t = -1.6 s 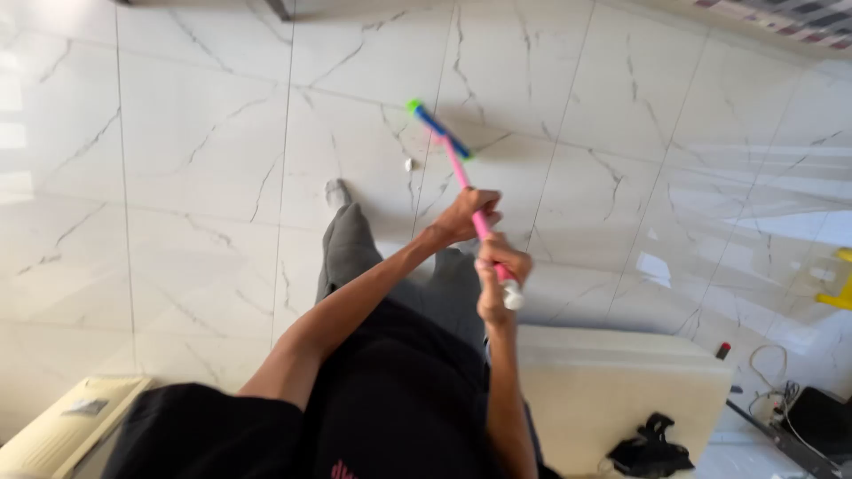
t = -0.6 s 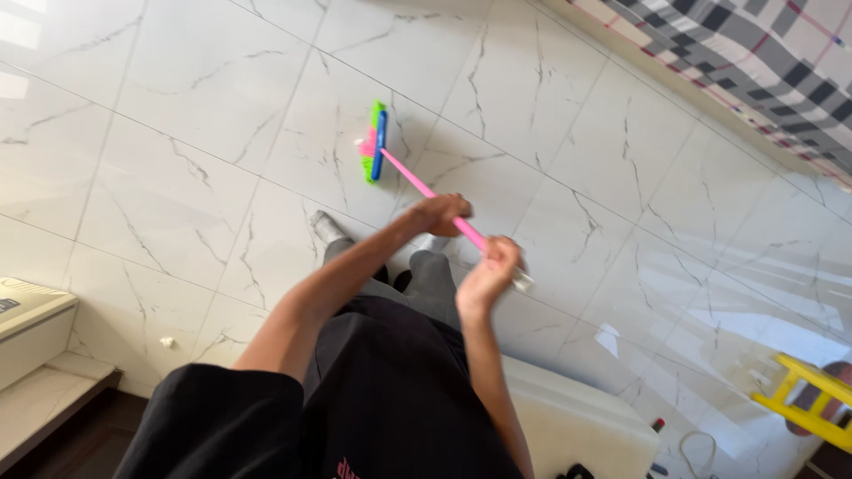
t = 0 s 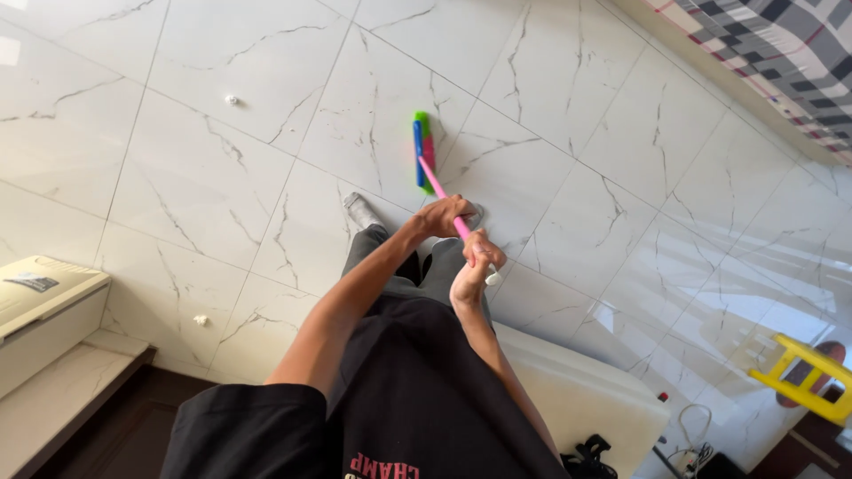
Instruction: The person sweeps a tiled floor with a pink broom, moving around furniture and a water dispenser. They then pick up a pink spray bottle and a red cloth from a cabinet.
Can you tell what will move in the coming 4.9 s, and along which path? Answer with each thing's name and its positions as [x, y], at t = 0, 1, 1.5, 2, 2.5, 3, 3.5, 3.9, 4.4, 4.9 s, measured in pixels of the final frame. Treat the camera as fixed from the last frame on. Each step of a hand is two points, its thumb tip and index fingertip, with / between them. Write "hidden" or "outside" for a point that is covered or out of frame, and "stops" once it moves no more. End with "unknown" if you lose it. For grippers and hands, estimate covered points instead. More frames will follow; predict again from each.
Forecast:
pink broom with green and blue head: [438, 189] [474, 129] [309, 159] [310, 163] [349, 194] [317, 198] [182, 372] [172, 458] [123, 384] outside
left hand: [469, 228]/[469, 214] [518, 161]/[516, 152] [382, 171]/[375, 173] [383, 179]/[379, 172] [421, 202]/[416, 198] [398, 199]/[390, 192] [282, 333]/[272, 341] [226, 428]/[225, 421] [197, 352]/[180, 364] [133, 446]/[112, 455]
right hand: [476, 246]/[475, 262] [497, 163]/[507, 173] [341, 191]/[350, 199] [326, 187]/[341, 196] [378, 204]/[383, 221] [380, 232]/[385, 242] outside/[235, 474] outside [128, 466]/[155, 460] outside

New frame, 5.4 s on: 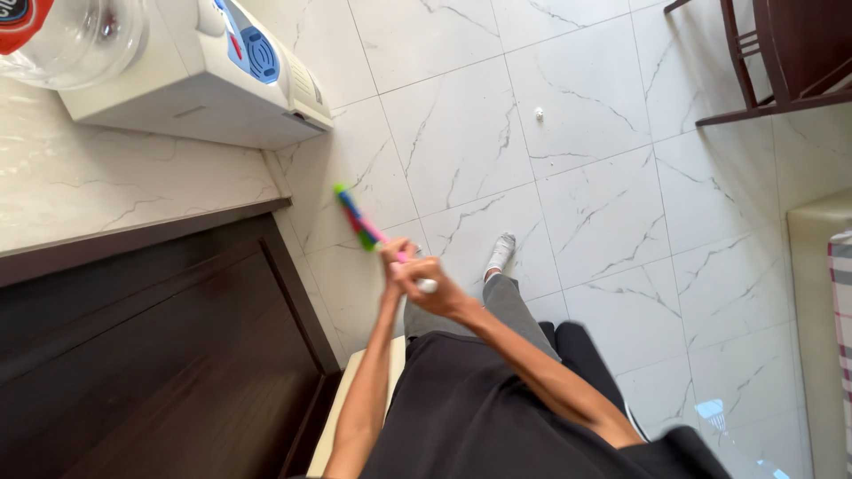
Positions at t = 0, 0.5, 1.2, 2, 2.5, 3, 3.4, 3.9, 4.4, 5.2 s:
pink broom with green and blue head: [379, 238] [535, 199] [608, 176] [726, 213] [727, 162] [851, 187] [768, 151] [761, 116] [736, 153] outside
crumpled white paper ball: [406, 194] [625, 125] [624, 39] stops
left hand: [412, 245]/[402, 242] [536, 244]/[544, 238] [605, 204]/[596, 193] [746, 230]/[724, 240] [717, 189]/[705, 195] outside/[850, 215] [764, 187]/[763, 185] [784, 170]/[778, 167] [734, 201]/[735, 195] outside
right hand: [399, 273]/[413, 289] [498, 291]/[512, 307] [641, 242]/[655, 251] [787, 251]/[816, 255] [807, 215]/[809, 228] outside [848, 153]/[849, 175] outside [803, 169]/[796, 190] outside

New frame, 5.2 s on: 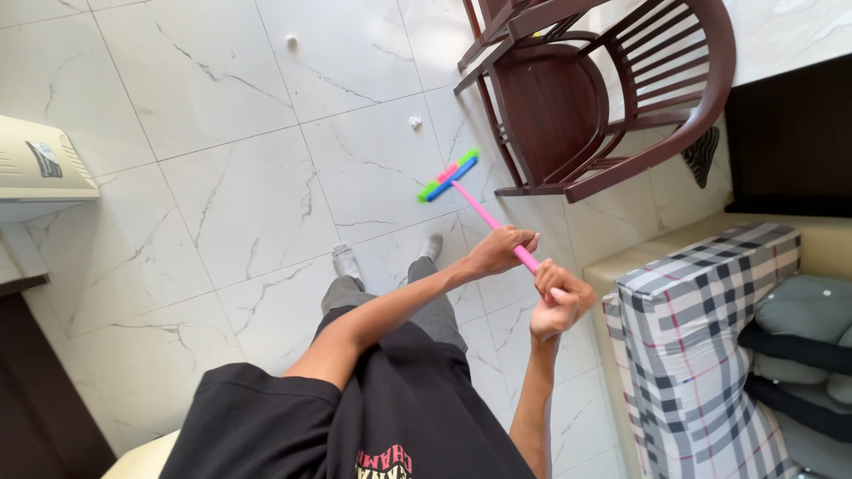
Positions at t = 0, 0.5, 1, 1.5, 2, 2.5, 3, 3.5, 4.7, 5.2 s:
pink broom with green and blue head: [483, 214] [465, 152] [520, 139] [466, 137] [533, 148] [483, 193] [384, 250] [331, 244] [534, 330] [420, 241]
crumpled white paper ball: [415, 122] [415, 122] [464, 81] [263, 145] stops
left hand: [539, 243]/[523, 251] [491, 177]/[485, 177] [560, 152]/[553, 157] [492, 152]/[481, 152] [554, 156]/[544, 175] [497, 204]/[486, 215] [433, 268]/[411, 270] [373, 281]/[367, 273] [520, 370]/[524, 364] [439, 276]/[436, 273]
right hand: [558, 293]/[558, 300] [530, 182]/[532, 186] [651, 175]/[642, 177] [515, 167]/[517, 168] [606, 222]/[606, 217] [501, 248]/[495, 241] [414, 297]/[407, 315] [344, 312]/[352, 318] [560, 422]/[554, 422] [493, 334]/[492, 335]

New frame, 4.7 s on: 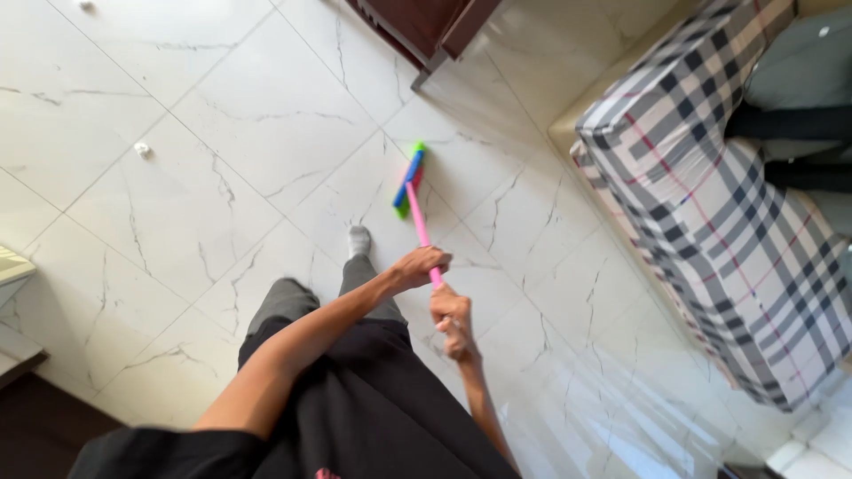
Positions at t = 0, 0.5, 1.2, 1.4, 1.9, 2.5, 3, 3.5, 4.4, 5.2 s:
pink broom with green and blue head: [421, 229] [240, 188] [132, 317] [104, 281] [1, 277] outside outside outside [108, 92] outside
crumpled white paper ball: [142, 148] [142, 148] [142, 148] [142, 148] [2, 200] outside outside outside outside outside
left hand: [443, 272]/[445, 264] [315, 212]/[309, 211] [225, 306]/[218, 304] [210, 272]/[198, 275] [119, 266]/[109, 271] [65, 389]/[51, 389] [16, 293]/[37, 287] [42, 272]/[36, 279] [187, 143]/[177, 146] outside/[231, 1]
right hand: [438, 321]/[448, 319] [335, 258]/[343, 258] [91, 383]/[120, 386] [83, 368]/[111, 367] [50, 383]/[72, 376] outside outside outside [182, 213]/[182, 206] outside

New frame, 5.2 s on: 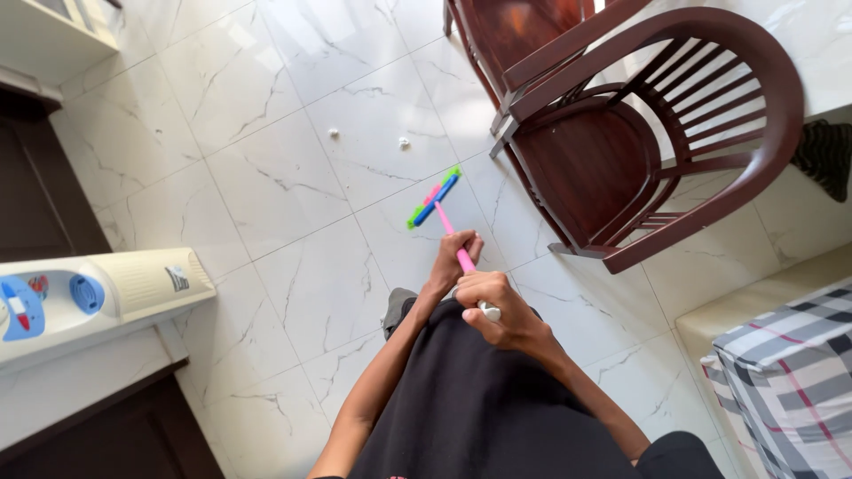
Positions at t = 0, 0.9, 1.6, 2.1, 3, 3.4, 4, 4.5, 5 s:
pink broom with green and blue head: [449, 228] [392, 200] [440, 234] [359, 239] [259, 246] [266, 243] [231, 233] [269, 235] [245, 174]
left hand: [476, 236]/[464, 246] [422, 234]/[419, 230] [471, 259]/[471, 246] [407, 259]/[406, 255] [309, 284]/[308, 281] [316, 280]/[316, 278] [288, 265]/[283, 269] [326, 263]/[327, 257] [305, 195]/[301, 198]
right hand: [462, 314]/[481, 306] [415, 288]/[430, 287] [480, 266]/[494, 271] [381, 283]/[399, 277] [241, 321]/[245, 320] [252, 306]/[258, 307] [213, 325]/[217, 323] [256, 278]/[263, 280] [238, 237]/[241, 228]

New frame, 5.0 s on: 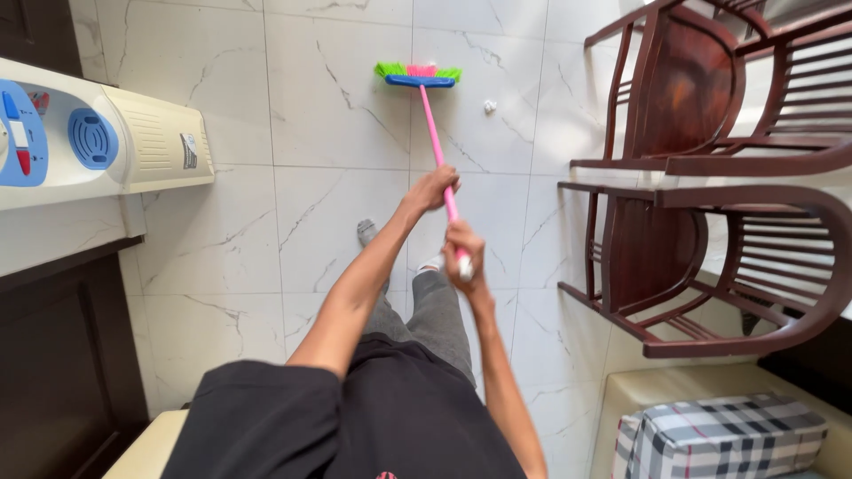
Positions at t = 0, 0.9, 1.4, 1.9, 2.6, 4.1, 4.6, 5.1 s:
pink broom with green and blue head: [437, 149] [455, 148] [523, 219] [534, 168] [645, 101] [726, 89] [667, 37] [659, 22]
left hand: [459, 185]/[452, 186] [451, 188]/[449, 188] [536, 256]/[526, 257] [514, 221]/[519, 183] [640, 137]/[633, 123] [709, 110]/[697, 114] [638, 86]/[630, 86] [641, 87]/[634, 85]
right hand: [447, 242]/[451, 233] [471, 261]/[485, 260] [580, 318]/[577, 312] [567, 233]/[564, 237] [804, 174]/[789, 181] [745, 118]/[758, 120] [757, 80]/[726, 100] [751, 126]/[760, 120]

